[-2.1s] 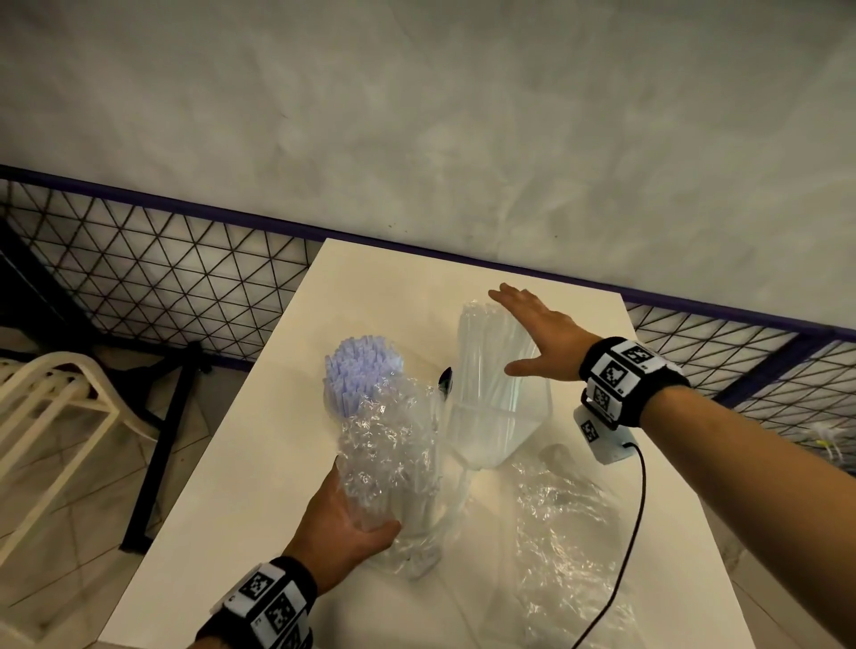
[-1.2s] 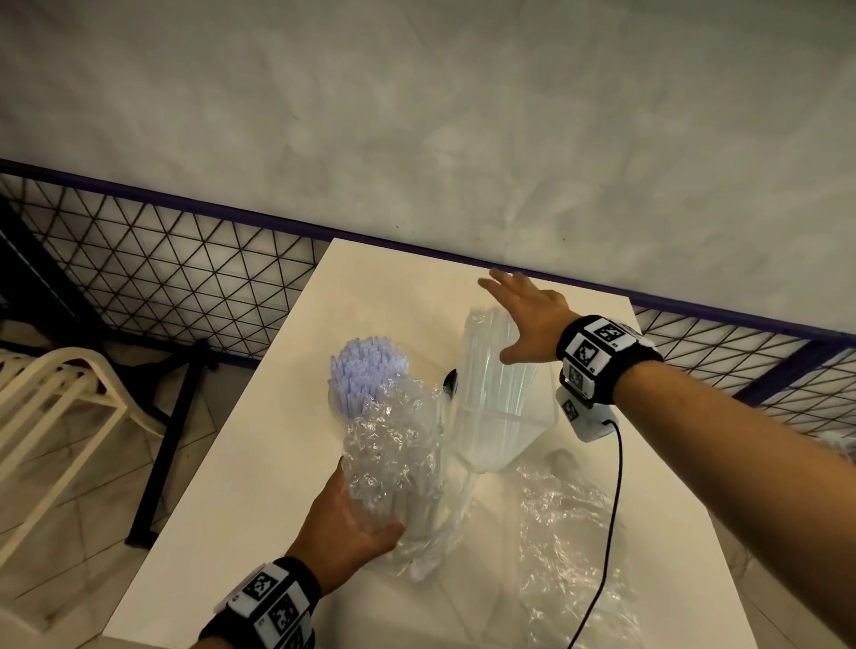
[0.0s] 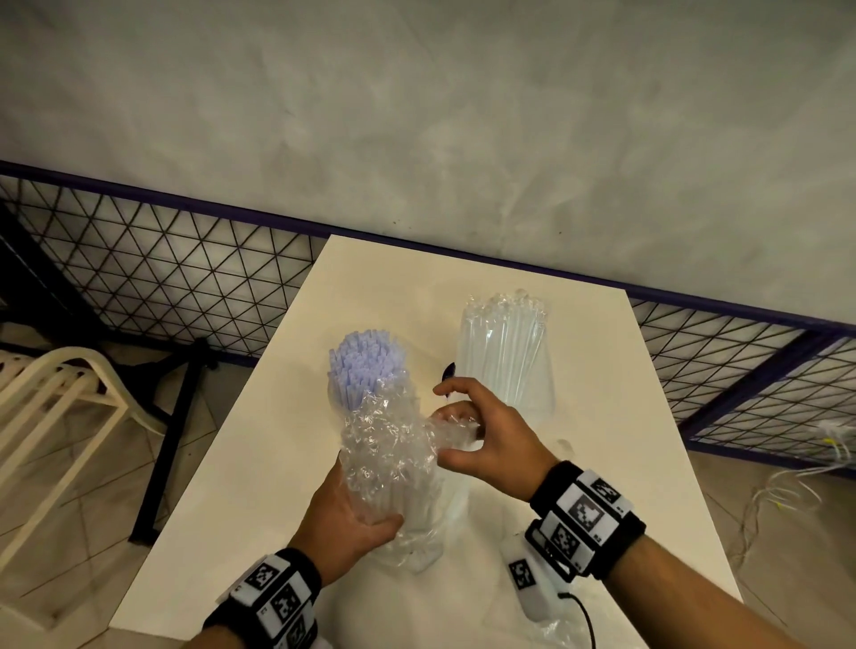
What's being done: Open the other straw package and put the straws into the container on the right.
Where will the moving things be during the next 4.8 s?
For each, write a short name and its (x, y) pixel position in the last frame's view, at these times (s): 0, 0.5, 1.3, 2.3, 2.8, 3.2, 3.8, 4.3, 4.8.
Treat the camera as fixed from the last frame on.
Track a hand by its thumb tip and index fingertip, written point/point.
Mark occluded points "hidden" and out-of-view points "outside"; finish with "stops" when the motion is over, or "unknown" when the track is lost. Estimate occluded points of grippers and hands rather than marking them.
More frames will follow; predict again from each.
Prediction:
handful of clear wrapped straws: (452, 455) (458, 448) (559, 279) hidden hidden hidden hidden hidden hidden
right hand: (437, 456)/(437, 402) (442, 421)/(441, 417) (554, 230)/(557, 220) (507, 316)/(513, 272) (452, 323)/(463, 260) (502, 318)/(495, 283) (484, 340)/(486, 299) (413, 502)/(423, 413) (425, 495)/(445, 427)

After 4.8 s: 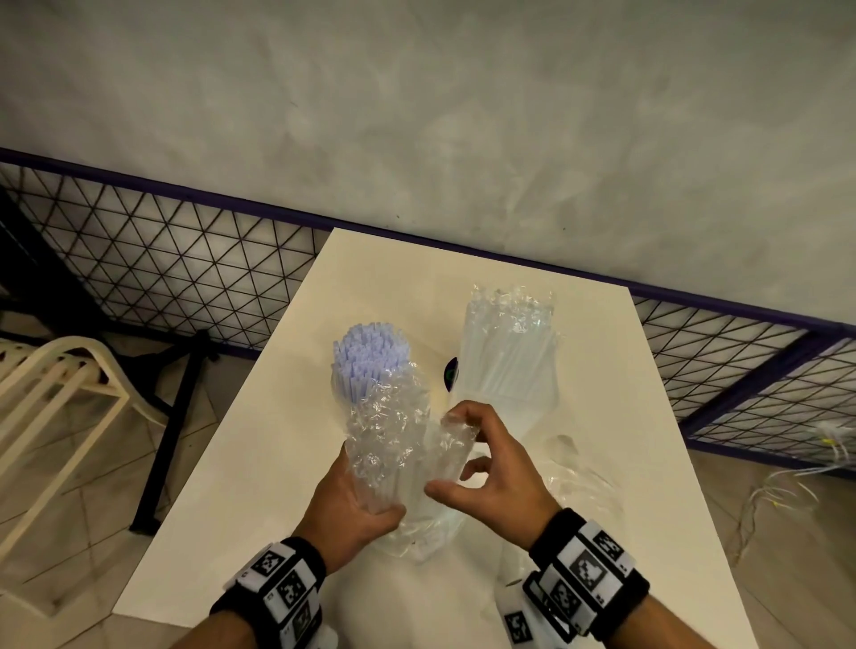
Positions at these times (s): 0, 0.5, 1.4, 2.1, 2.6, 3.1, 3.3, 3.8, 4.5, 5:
handful of clear wrapped straws: (447, 462) (450, 474) (462, 456) (561, 321) (534, 358) hidden hidden hidden hidden hidden
right hand: (428, 487)/(448, 420) (426, 484)/(435, 451) (447, 447)/(447, 433) (558, 286)/(568, 266) (518, 312)/(562, 244) (488, 353)/(480, 287) (472, 370)/(469, 319) (488, 349)/(502, 300) (415, 483)/(437, 386) (430, 468)/(432, 443)

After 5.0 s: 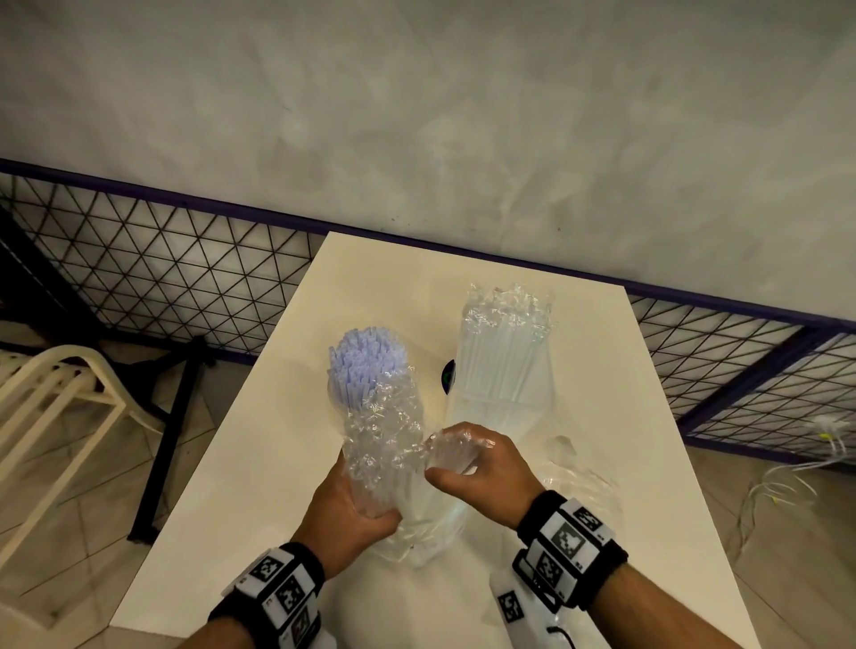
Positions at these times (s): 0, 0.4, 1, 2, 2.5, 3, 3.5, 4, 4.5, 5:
handful of clear wrapped straws: (447, 471) (454, 458) (492, 389) (550, 310) (538, 342) hidden hidden hidden hidden hidden
right hand: (429, 472)/(430, 447) (440, 439)/(442, 439) (487, 343)/(491, 344) (531, 260)/(526, 264) (520, 324)/(528, 302) (532, 297)/(561, 241) (513, 336)/(519, 293) (461, 383)/(457, 352) (467, 461)/(459, 421) (406, 546)/(418, 433)

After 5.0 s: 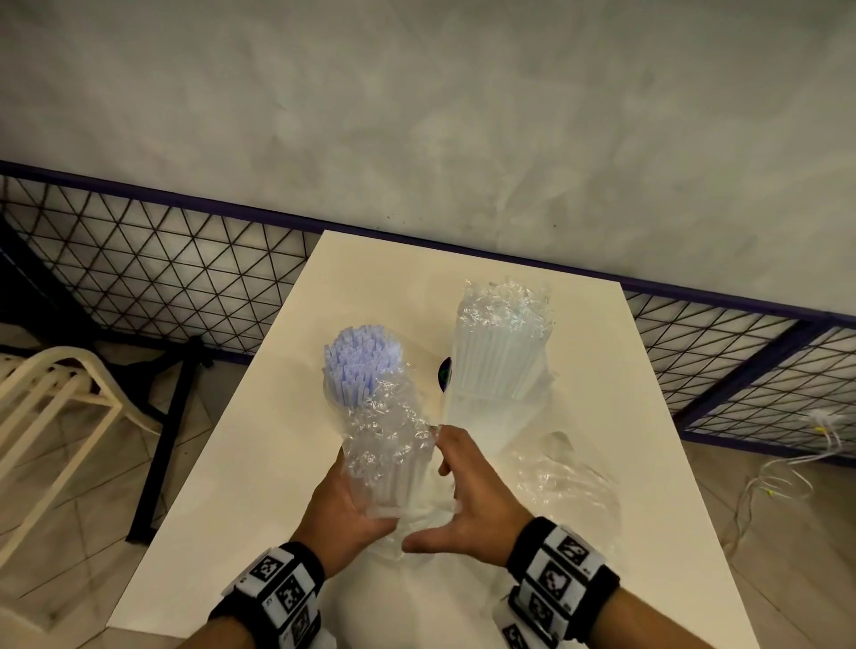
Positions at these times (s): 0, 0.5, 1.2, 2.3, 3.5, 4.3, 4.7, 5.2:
handful of clear wrapped straws: hidden hidden (448, 463) (559, 257) hidden hidden hidden hidden
left hand: (402, 524)/(385, 456) (412, 524)/(393, 452) (399, 513)/(383, 475) (395, 512)/(379, 474) (396, 513)/(368, 501) (396, 513)/(380, 481) (398, 513)/(384, 472) (398, 524)/(384, 475)
right hand: (402, 543)/(414, 430) (376, 528)/(398, 421) (417, 464)/(431, 453) (533, 245)/(538, 218) (503, 284)/(527, 240) (464, 353)/(463, 322) (486, 346)/(494, 302) (408, 450)/(410, 360)

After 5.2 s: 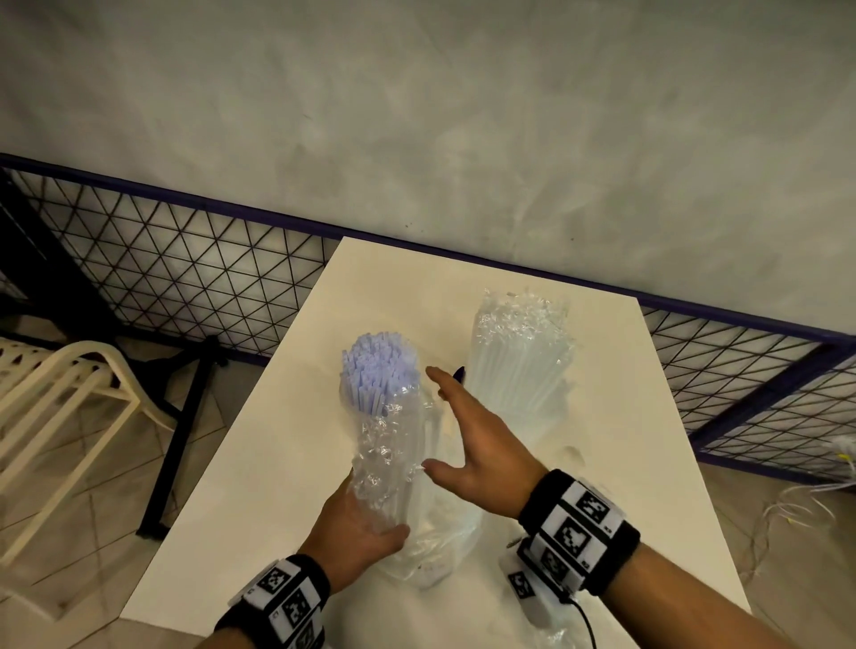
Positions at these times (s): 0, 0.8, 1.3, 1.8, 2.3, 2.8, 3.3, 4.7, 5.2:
handful of clear wrapped straws: hidden (441, 470) (437, 469) (430, 473) (452, 443) (495, 373) (547, 348) hidden hidden
left hand: (408, 531)/(396, 481) (406, 539)/(396, 484) (406, 537)/(397, 488) (407, 537)/(398, 488) (405, 534)/(397, 491) stops
right hand: (422, 458)/(427, 368) (416, 477)/(419, 439) (413, 475)/(432, 417) (408, 474)/(405, 452) (428, 435)/(432, 432) (472, 351)/(479, 343) (521, 341)/(529, 324) (512, 337)/(518, 297) (496, 371)/(498, 328)

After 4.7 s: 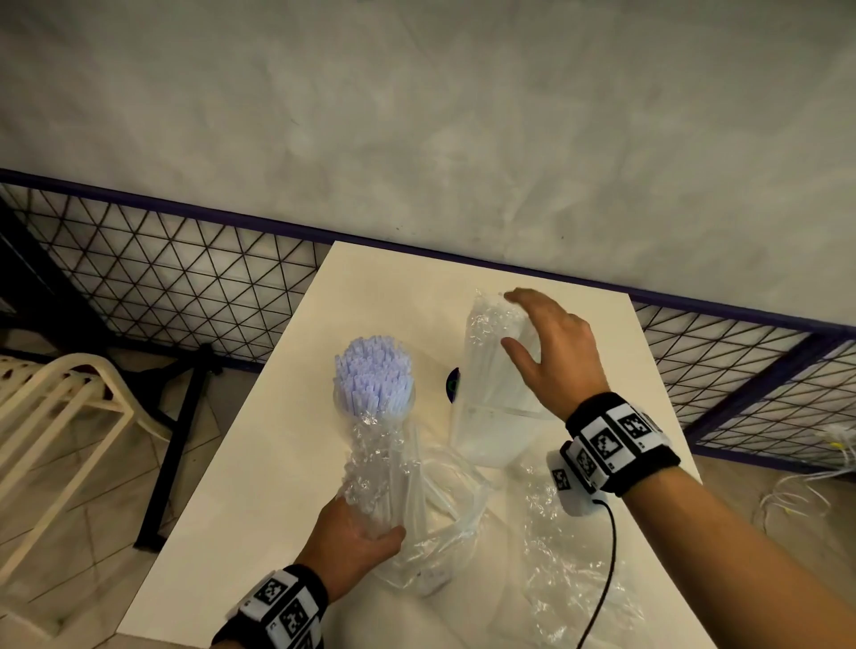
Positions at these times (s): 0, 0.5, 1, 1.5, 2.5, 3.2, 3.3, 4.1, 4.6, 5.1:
large bundle of clear wrapped straws: (377, 475) (378, 475) (375, 482) (375, 485) (362, 458) (363, 467) stops
clear plastic straw bag: (433, 530) (435, 531) (430, 552) (426, 553) (418, 544) stops
handful of clear wrapped straws: hidden hidden hidden hidden (412, 466) (444, 457) (469, 422) (552, 294) (543, 284) (544, 287)
left hand: (404, 535)/(397, 502) (404, 538)/(393, 501) (405, 543)/(393, 497) (407, 545)/(391, 497) (405, 500)/(390, 464) (392, 508)/(375, 475) (391, 511)/(374, 482) (389, 517)/(372, 484) stops
right hand: (504, 337)/(509, 298) (488, 371)/(490, 329) (409, 522)/(407, 425) (404, 510)/(393, 460) (396, 487)/(397, 470) (422, 451)/(423, 442) (443, 408)/(446, 400) (525, 292)/(532, 280) (510, 280)/(522, 268) (513, 276)/(527, 263)

